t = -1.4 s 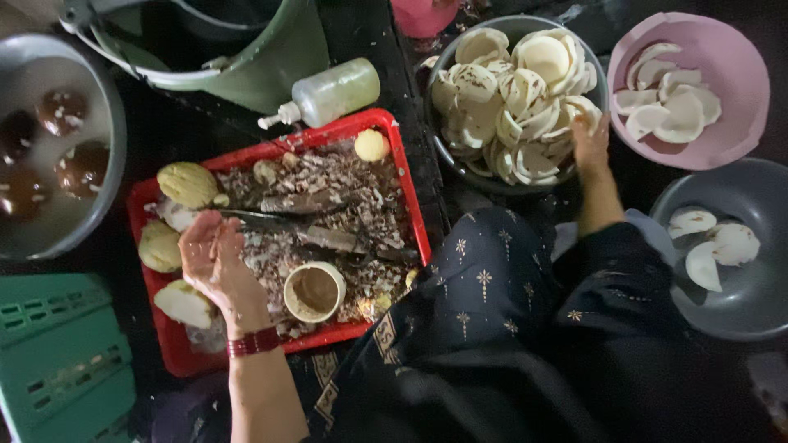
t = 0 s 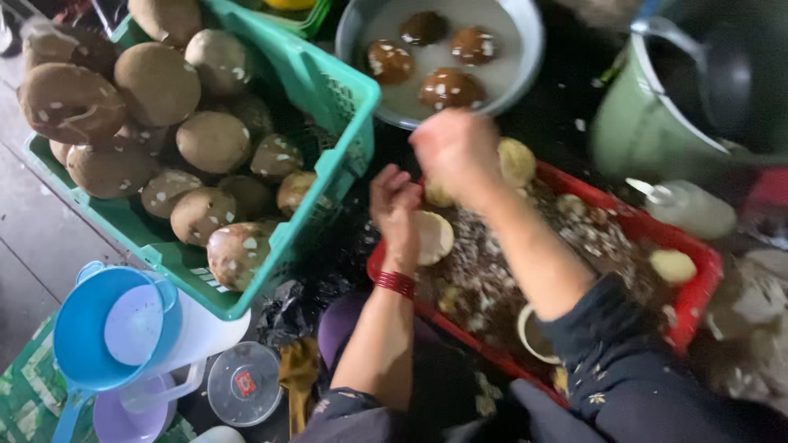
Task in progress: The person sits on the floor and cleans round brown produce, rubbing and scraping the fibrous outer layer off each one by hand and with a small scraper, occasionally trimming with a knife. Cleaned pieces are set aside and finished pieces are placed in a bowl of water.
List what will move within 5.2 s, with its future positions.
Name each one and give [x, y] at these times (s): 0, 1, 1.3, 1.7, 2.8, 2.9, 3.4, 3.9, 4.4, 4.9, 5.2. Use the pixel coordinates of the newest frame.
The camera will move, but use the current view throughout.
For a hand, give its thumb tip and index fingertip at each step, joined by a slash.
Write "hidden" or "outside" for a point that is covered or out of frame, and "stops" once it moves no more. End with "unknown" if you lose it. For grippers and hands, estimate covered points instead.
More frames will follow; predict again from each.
brown shelled coconut: [451, 90] [548, 194] [562, 312] [558, 337] [541, 327] [534, 336] [545, 338] [560, 344] [545, 330] [544, 329] [552, 340]
small black-handled peeler: hidden hidden hidden [578, 289] [515, 315] [508, 318] [559, 301] [560, 297] [576, 303] [562, 300] [557, 296]
left hand: [408, 186]/[399, 172] [501, 250]/[474, 180] [565, 349]/[543, 249] [540, 363]/[554, 288] [535, 345]/[535, 285] [539, 338]/[551, 296] [538, 365]/[537, 295] [534, 360]/[559, 301] [537, 351]/[541, 288] [541, 358]/[544, 295] [536, 362]/[548, 299]
right hand: [412, 158]/[412, 151] [557, 213]/[569, 166] [650, 266]/[625, 266] [582, 291]/[578, 278] [558, 315]/[549, 304] [548, 318]/[545, 301] [552, 309]/[542, 298] [546, 312]/[546, 281] [557, 300]/[553, 297] [551, 306]/[544, 298] [547, 296]/[538, 295]

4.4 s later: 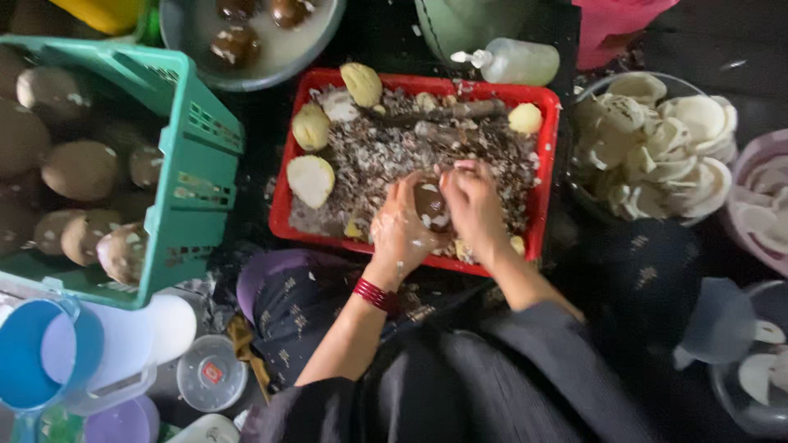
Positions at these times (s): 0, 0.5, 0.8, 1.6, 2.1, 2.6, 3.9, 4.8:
small black-handled peeler: [453, 172] [451, 179] [446, 177] [445, 171] [430, 180] hidden [406, 197] [406, 200]
right hand: [441, 179]/[441, 178] [446, 189]/[442, 187] [441, 183]/[437, 187] [452, 175]/[443, 180] [437, 185]/[433, 178] [443, 196]/[442, 190] [440, 192]/[443, 194] [440, 204]/[440, 201]

